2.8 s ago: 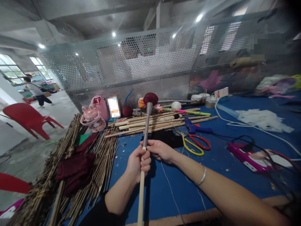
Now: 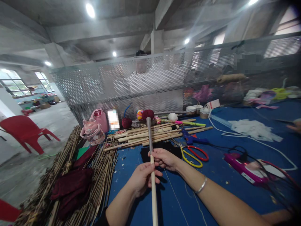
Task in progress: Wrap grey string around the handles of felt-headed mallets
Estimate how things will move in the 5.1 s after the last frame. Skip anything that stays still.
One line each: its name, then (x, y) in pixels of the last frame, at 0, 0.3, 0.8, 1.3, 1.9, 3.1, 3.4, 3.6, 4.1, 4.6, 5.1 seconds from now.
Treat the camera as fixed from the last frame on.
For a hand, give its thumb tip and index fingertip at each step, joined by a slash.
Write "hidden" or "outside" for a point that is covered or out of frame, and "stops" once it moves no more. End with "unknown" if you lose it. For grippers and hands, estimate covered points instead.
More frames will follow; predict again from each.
grey string: (173, 190) (174, 190) (174, 191) (176, 194) (176, 191) (176, 192) (179, 194) (175, 195) (177, 196) (181, 200) (178, 198)
left hand: (156, 163)/(160, 165) (159, 168)/(155, 169) (159, 166)/(159, 168) (165, 183)/(160, 178) (161, 170)/(157, 171) (155, 163)/(159, 163) (160, 169)/(157, 168) (159, 170)/(161, 170) (159, 170)/(161, 169) (153, 162)/(151, 161) (151, 159)/(153, 159)
right hand: (150, 153)/(150, 156) (149, 156)/(153, 158) (150, 153)/(155, 156) (149, 154)/(155, 158) (148, 156)/(153, 160) (152, 154)/(151, 155) (149, 157)/(152, 157) (149, 156)/(149, 159) (151, 156)/(150, 157) (148, 159)/(149, 157) (149, 157)/(148, 156)

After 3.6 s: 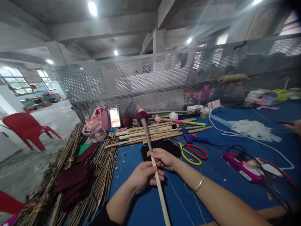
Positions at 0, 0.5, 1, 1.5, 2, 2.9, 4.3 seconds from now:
wooden mallet with dark red felt head: (153, 162) (154, 162) (149, 159) (149, 157) (153, 165) (151, 162) (152, 159)
grey string: (174, 190) (176, 191) (179, 194) (177, 192) (178, 194) (174, 185) (176, 187)
left hand: (159, 166)/(160, 166) (159, 166)/(161, 165) (153, 158)/(151, 157) (151, 155)/(154, 156) (157, 164)/(157, 166) (160, 169)/(159, 170) (159, 163)/(156, 169)
right hand: (149, 153)/(149, 156) (151, 152)/(150, 154) (149, 156)/(149, 154) (149, 154)/(148, 152) (149, 155)/(149, 156) (148, 160)/(151, 161) (149, 155)/(151, 157)

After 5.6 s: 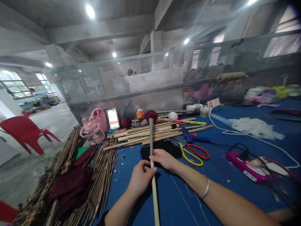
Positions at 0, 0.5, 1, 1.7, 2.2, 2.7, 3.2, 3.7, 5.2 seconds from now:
wooden mallet with dark red felt head: (152, 163) (151, 164) (152, 166) (147, 166) (147, 166) (153, 166) stops
grey string: (180, 192) (177, 193) (179, 194) (180, 195) (179, 196) (180, 196) (179, 196) (181, 199) (183, 198)
left hand: (157, 167)/(153, 167) (160, 168)/(159, 170) (159, 169)/(158, 170) (151, 163)/(151, 166) (149, 159)/(151, 168) (154, 162)/(158, 167) (158, 167)/(158, 167) (159, 168)/(155, 170) (156, 165)/(158, 169)

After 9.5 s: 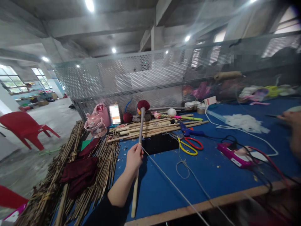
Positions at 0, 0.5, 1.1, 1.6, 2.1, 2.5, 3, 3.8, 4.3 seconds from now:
wooden mallet with dark red felt head: (139, 153) (134, 153) (134, 152) (135, 152) (137, 152) (142, 152) (144, 153) (144, 148) (148, 152)
grey string: (169, 186) (158, 191) (153, 183) (152, 187) (153, 185) (154, 184) (159, 180) (164, 178) (164, 178)
left hand: (142, 143)/(144, 148) (137, 141)/(138, 149) (137, 141)/(138, 148) (137, 142)/(138, 148) (141, 143)/(142, 150) (146, 146)/(149, 149) (147, 152)/(150, 154) (149, 146)/(147, 148) (150, 148)/(150, 155)

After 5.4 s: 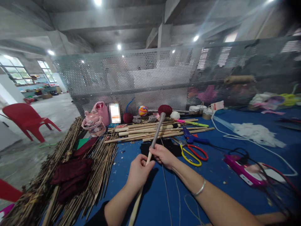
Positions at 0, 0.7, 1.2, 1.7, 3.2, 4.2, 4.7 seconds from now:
left hand: (153, 159)/(151, 162) (155, 157)/(158, 162) (153, 156)/(155, 161) (152, 156)/(152, 160) stops

